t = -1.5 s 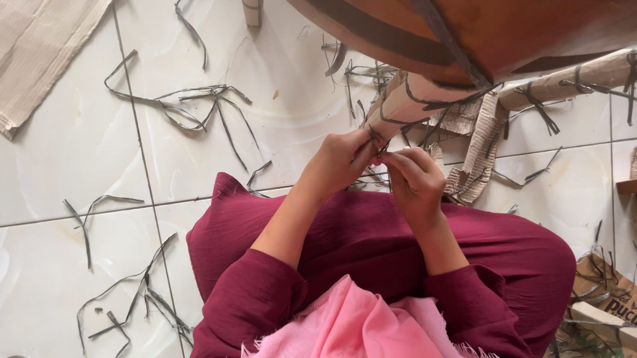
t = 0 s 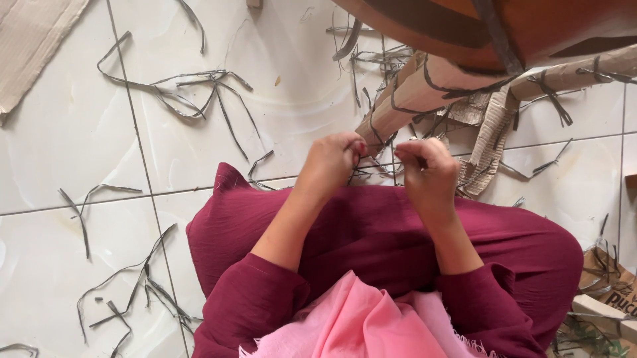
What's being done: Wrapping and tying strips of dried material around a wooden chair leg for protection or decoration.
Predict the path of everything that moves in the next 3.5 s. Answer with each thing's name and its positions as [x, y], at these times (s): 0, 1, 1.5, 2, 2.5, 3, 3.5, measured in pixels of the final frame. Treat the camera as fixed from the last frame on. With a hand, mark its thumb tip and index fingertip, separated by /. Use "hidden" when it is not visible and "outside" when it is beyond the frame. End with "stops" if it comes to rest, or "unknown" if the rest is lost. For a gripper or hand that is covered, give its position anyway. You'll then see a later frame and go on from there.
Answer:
thin dark raffia string: [382, 149] [382, 148] [378, 148] [370, 125] [386, 132] [383, 133] [378, 140]
left hand: [358, 146]/[365, 155] [358, 140]/[366, 151] [356, 129]/[366, 144] [345, 100]/[351, 104] [365, 105]/[374, 123] [374, 124]/[380, 122] [372, 127]/[366, 134]
right hand: [397, 148]/[398, 148] [395, 167]/[394, 164] [400, 164]/[395, 167] [379, 157]/[376, 164] [390, 150]/[389, 164] [383, 153]/[383, 161] [377, 155]/[377, 159]

